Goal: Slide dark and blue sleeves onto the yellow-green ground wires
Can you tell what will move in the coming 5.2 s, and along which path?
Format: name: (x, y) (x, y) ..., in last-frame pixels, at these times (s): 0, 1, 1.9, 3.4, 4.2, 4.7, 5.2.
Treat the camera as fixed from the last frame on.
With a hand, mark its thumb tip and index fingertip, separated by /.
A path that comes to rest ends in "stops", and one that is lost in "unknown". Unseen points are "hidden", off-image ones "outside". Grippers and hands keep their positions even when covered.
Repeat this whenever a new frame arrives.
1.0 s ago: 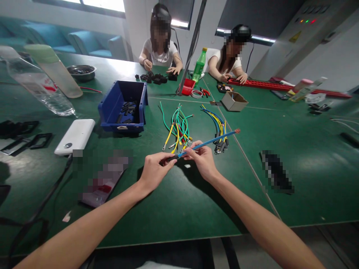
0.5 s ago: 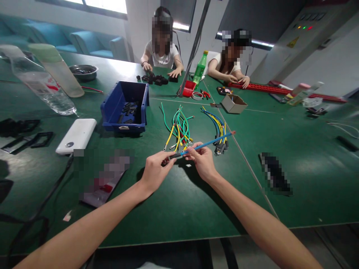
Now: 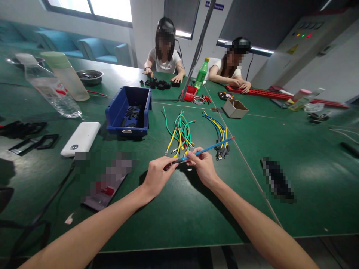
blue wire: (208, 149) (207, 148) (207, 144) (205, 138) (231, 132) (224, 133) hidden
dark sleeve: (176, 161) (177, 161) (180, 162) (191, 168) (230, 154) (224, 151) hidden
left hand: (177, 165)/(179, 161) (177, 165)/(179, 161) (179, 164)/(181, 161) (182, 175)/(185, 173) (179, 179)/(185, 179) (180, 184)/(186, 184) (182, 187)/(185, 187)
right hand: (189, 153)/(193, 154) (187, 154)/(192, 154) (191, 151)/(192, 146) (192, 162)/(198, 144) (229, 150)/(229, 143) (224, 146)/(225, 143) (232, 129)/(233, 127)

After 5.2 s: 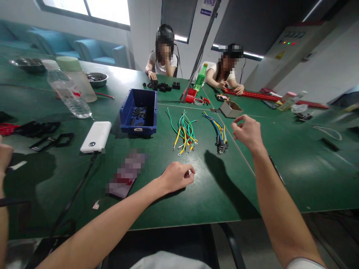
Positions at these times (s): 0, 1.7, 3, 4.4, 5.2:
left hand: (192, 176)/(194, 176) (149, 123)/(148, 118) (148, 120)/(148, 117) (150, 112)/(146, 112) (143, 102)/(145, 107)
right hand: (232, 126)/(233, 124) (202, 138)/(201, 142) (194, 140)/(194, 143) (188, 145)/(188, 145) (196, 143)/(191, 142)

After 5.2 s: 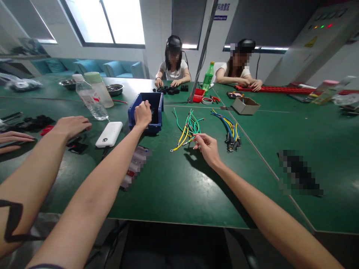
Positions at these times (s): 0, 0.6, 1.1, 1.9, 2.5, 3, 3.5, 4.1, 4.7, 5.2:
yellow-green ground wire: (191, 135) (193, 133) (209, 127) (217, 117) (202, 129) (211, 128) (220, 137) (219, 139) stops
dark sleeve: hidden hidden (190, 159) (185, 152) (187, 151) (188, 151) (181, 149) (184, 147) stops
left hand: (147, 101)/(150, 106) (206, 172)/(201, 171) (193, 161)/(188, 167) (188, 156)/(188, 158) (187, 149)/(190, 158) (190, 153)/(193, 150) (185, 147)/(187, 147) stops
right hand: (197, 136)/(193, 136) (203, 137)/(201, 137) (225, 126)/(223, 126) (251, 125)/(249, 122) (211, 134)/(212, 136) (197, 145)/(199, 141) (198, 145)/(202, 141) (200, 142)/(201, 142) (199, 144)/(202, 142) (198, 145)/(201, 143)

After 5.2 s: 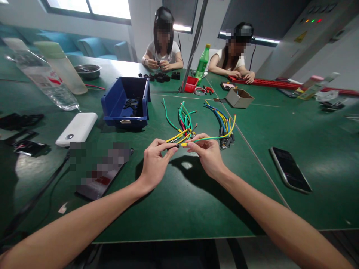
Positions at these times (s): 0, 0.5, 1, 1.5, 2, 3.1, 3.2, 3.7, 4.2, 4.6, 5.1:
yellow-green ground wire: (213, 138) (215, 136) (212, 136) (213, 134) (208, 128) stops
right hand: (188, 145)/(192, 142) (186, 148)/(189, 145) (186, 147)/(188, 145) (183, 151)/(185, 147) (195, 137)/(198, 135) stops

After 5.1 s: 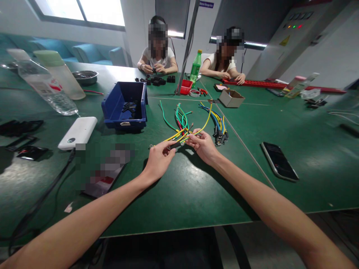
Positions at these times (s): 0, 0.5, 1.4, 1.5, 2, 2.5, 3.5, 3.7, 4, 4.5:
yellow-green ground wire: (204, 128) (204, 127) (207, 126) (207, 126) (211, 122) (222, 118) (225, 119) stops
dark sleeve: (175, 146) (175, 145) (175, 144) (175, 144) (179, 139) (199, 131) (223, 137) (223, 138) (221, 137) hidden
left hand: (176, 150)/(178, 143) (174, 149)/(178, 143) (174, 149)/(177, 142) (174, 149)/(177, 142) (175, 150)/(176, 140) (170, 145)/(172, 140) (166, 149)/(171, 145) (165, 149)/(171, 144) (163, 149)/(172, 142) (158, 147)/(169, 140)
right hand: (191, 136)/(194, 134) (190, 137)/(193, 134) (190, 136)/(193, 134) (190, 136)/(192, 133) (194, 131)/(201, 121) (210, 122)/(216, 119) (223, 129)/(227, 128) (222, 130)/(226, 129) (222, 128)/(223, 126) (220, 125)/(223, 128)

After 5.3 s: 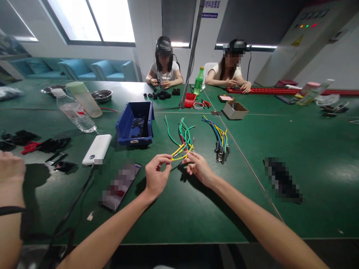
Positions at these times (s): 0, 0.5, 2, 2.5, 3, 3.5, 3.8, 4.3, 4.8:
dark sleeve: hidden hidden hidden hidden (136, 123) (169, 160) (174, 165) (158, 175) (140, 184)
left hand: (170, 163)/(172, 164) (169, 165)/(175, 166) (141, 134)/(143, 131) (141, 122)/(139, 127) (136, 123)/(139, 124) (170, 161)/(173, 158) (172, 174)/(175, 173) (168, 183)/(169, 184) (141, 185)/(141, 182)
right hand: (187, 155)/(185, 154) (189, 154)/(192, 153) (190, 153)/(193, 152) stops

